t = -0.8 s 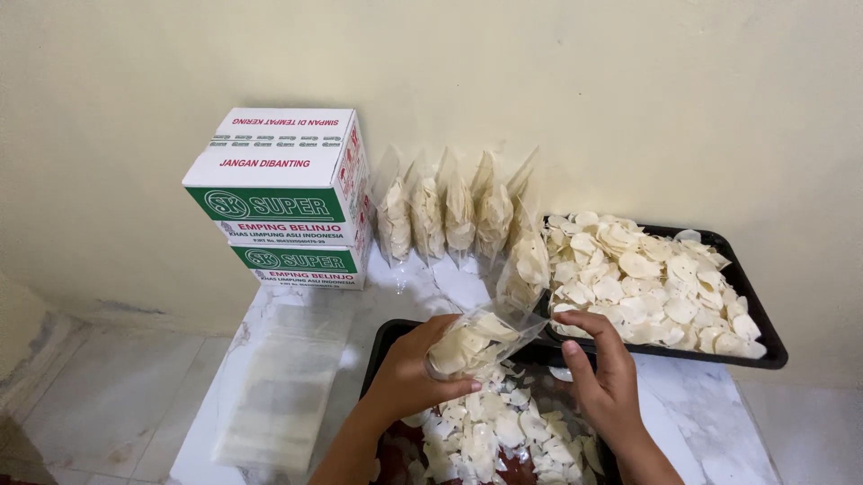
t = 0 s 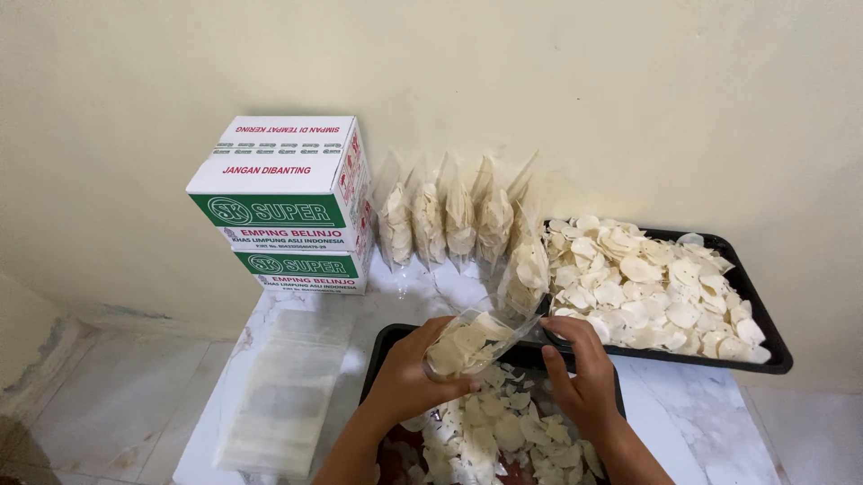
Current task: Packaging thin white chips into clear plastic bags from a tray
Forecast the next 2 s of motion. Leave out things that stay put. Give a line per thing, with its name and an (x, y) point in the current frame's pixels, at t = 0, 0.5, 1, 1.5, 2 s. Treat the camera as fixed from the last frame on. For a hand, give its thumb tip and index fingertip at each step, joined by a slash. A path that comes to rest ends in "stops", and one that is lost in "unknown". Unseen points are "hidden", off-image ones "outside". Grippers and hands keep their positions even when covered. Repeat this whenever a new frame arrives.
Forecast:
right hand: (544, 347)/(545, 325) (539, 352)/(533, 339) (537, 354)/(530, 347) (533, 355)/(529, 354) (530, 359)/(526, 355)

